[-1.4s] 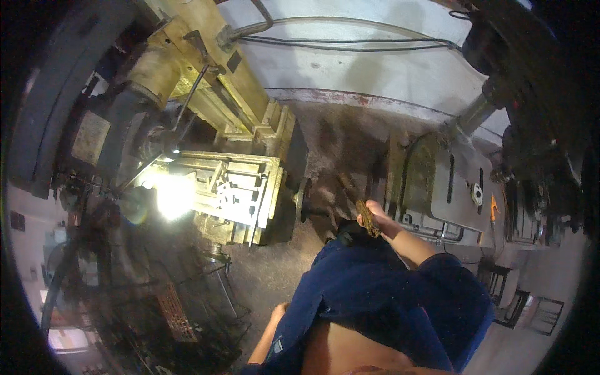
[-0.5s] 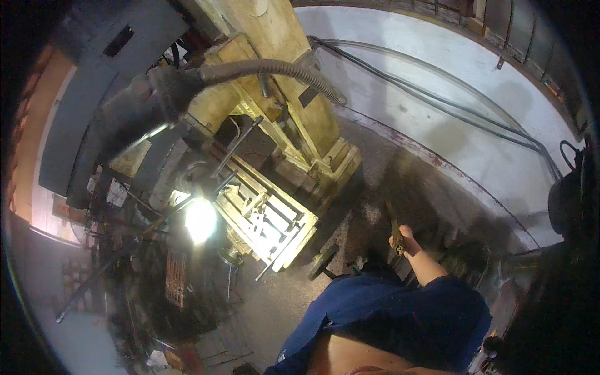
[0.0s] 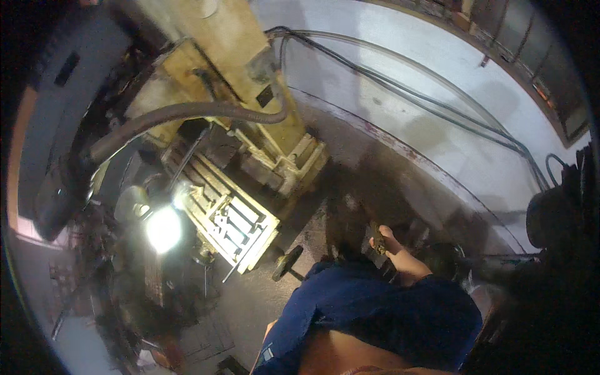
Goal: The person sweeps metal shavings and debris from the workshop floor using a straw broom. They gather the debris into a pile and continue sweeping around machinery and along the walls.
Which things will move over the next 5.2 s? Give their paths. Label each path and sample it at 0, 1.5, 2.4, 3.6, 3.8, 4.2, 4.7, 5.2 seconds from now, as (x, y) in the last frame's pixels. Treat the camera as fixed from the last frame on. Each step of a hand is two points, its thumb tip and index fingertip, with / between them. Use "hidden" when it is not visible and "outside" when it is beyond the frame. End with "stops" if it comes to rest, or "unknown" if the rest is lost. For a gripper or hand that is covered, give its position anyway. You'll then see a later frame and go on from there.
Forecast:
straw broom: (371, 230) (421, 189) (459, 208) (496, 241) (505, 247) (491, 238) (472, 228) (501, 279)
left hand: (284, 321)/(283, 316) (325, 186)/(324, 184) (394, 128)/(397, 130) (422, 137)/(420, 139) (432, 142)/(429, 144) (442, 147)/(438, 148) (443, 143)/(437, 144) (450, 153)/(445, 154)
right hand: (381, 224)/(382, 230) (423, 188)/(419, 192) (451, 215)/(446, 213) (484, 236)/(488, 240) (496, 240)/(498, 250) (478, 231)/(483, 240) (463, 228)/(465, 233) (493, 276)/(493, 278)

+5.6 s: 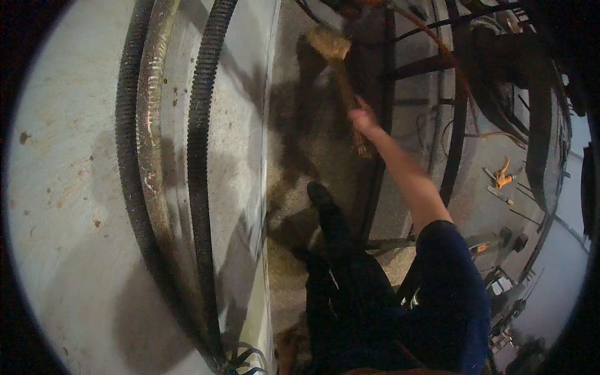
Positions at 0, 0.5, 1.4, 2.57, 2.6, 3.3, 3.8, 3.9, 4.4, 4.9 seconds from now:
straw broom: (343, 82) (348, 152) (372, 82) (353, 207) (348, 201) (323, 266) (354, 253) (341, 273) (365, 250) (352, 286)
left hand: (300, 339)/(297, 332) (296, 332)/(297, 328) (305, 338)/(302, 331) (302, 353)/(302, 347) (304, 352)/(304, 347) (324, 355)/(322, 348) (340, 346)/(337, 343) (339, 349)/(337, 346) (353, 350)/(352, 345) (361, 349)/(361, 344)
right hand: (347, 115)/(349, 100) (362, 207)/(363, 186) (370, 108)/(374, 96) (365, 239)/(364, 236) (360, 229)/(358, 226) (361, 274)/(354, 268) (373, 263)/(369, 260) (370, 278)/(366, 276) (377, 256)/(380, 256) (362, 298)/(366, 292)

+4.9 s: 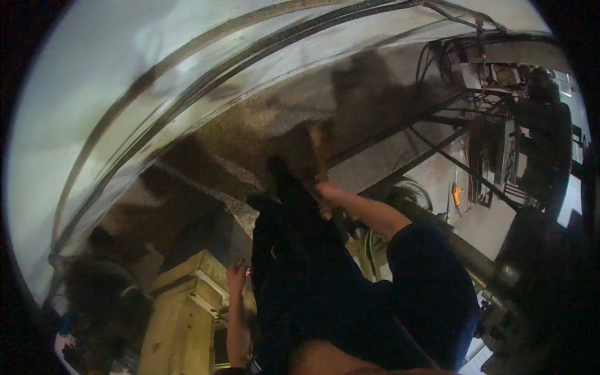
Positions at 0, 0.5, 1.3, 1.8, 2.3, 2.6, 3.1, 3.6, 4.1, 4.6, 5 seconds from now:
straw broom: (322, 167) (341, 123) (309, 142) (325, 130) (310, 147) (277, 131) (242, 140) (226, 143) (240, 143) (247, 137) (236, 160)
left hand: (244, 261)/(244, 257) (248, 268)/(248, 263) (252, 257)/(251, 251) (255, 272)/(255, 267) (253, 266)/(251, 261) (263, 278)/(261, 273) (256, 275)/(254, 269) (268, 276)/(265, 269) (269, 275)/(267, 269) (271, 274)/(268, 268) (275, 279)/(273, 272)
right hand: (318, 187)/(319, 190) (351, 138)/(348, 140) (345, 172)/(342, 173) (325, 156)/(325, 157) (340, 161)/(338, 158) (285, 159)/(285, 157) (276, 154)/(271, 152) (255, 145)/(247, 140) (276, 146)/(274, 142) (284, 145)/(286, 142) (260, 149)/(262, 147)

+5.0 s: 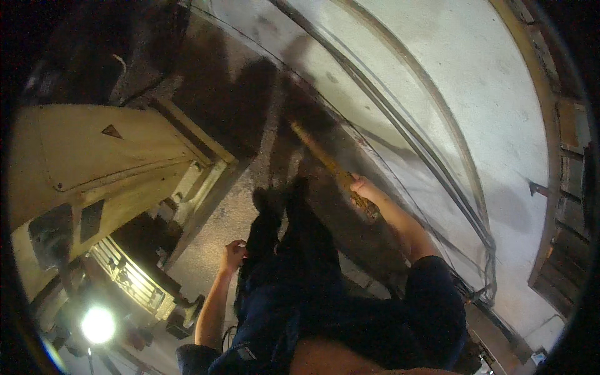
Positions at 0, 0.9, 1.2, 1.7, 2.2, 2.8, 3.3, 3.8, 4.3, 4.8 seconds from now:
straw broom: (332, 165) (285, 99) (269, 78) (302, 128) (317, 140) (309, 127) (319, 170) (308, 165) (268, 132) (272, 142)
left hand: (243, 249)/(246, 243) (239, 237)/(240, 232) (295, 236)/(293, 233) (301, 222)/(299, 216) (332, 226)/(328, 221) (339, 151)/(343, 153) (359, 201)/(358, 203) (346, 193)/(345, 193) (298, 157)/(302, 155) (310, 157)/(312, 157)
right hand: (351, 184)/(351, 185) (294, 114)/(292, 108) (287, 90)/(282, 84) (328, 127)/(327, 130) (341, 149)/(342, 150) (319, 142)/(319, 132) (330, 186)/(330, 180) (317, 179)/(311, 165) (271, 140)/(268, 126) (281, 157)/(271, 142)

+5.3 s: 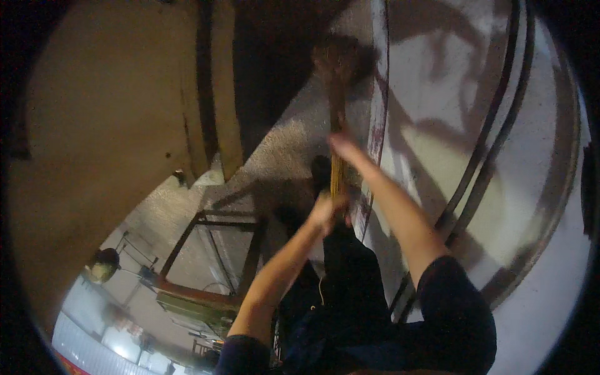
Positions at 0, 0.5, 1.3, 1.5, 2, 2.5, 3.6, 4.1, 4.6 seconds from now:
straw broom: (337, 127) (279, 239) (212, 243) (215, 250) (310, 250) (229, 255) (190, 223) (245, 260) (230, 199)
left hand: (349, 201)/(348, 201) (304, 296)/(305, 294) (244, 285)/(245, 288) (272, 298)/(270, 293) (306, 293)/(308, 290) (268, 302)/(266, 294) (224, 251)/(224, 248) (239, 268)/(253, 257) (283, 269)/(283, 261)
right hand: (326, 140)/(332, 118) (276, 253)/(281, 229) (216, 239)/(215, 220) (228, 258)/(221, 235) (311, 240)/(311, 240) (237, 256)/(237, 246) (203, 217)/(205, 214) (250, 248)/(254, 249) (231, 193)/(230, 196)

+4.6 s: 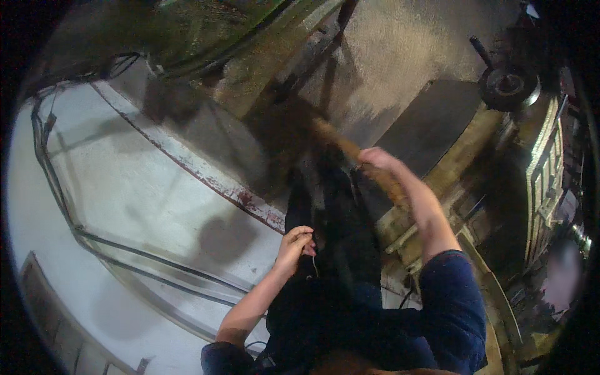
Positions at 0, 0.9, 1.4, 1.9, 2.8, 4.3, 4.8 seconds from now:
straw broom: (358, 156) (251, 169) (302, 162) (338, 169) (389, 146) (314, 259) (419, 235)
small metal cylinder: (233, 70) (233, 70) (233, 70) (233, 70) hidden (179, 209) (191, 204)
left hand: (309, 236)/(312, 232) (276, 242)/(279, 238) (283, 243)/(286, 239) (291, 242)/(294, 237) (255, 72)/(233, 53) (172, 201)/(174, 202) (182, 197)/(183, 193)
right hand: (363, 168)/(360, 161) (263, 171)/(260, 173) (313, 160)/(309, 163) (346, 169)/(340, 169) (386, 169)/(385, 168) (395, 303)/(381, 306) (462, 292)/(449, 290)

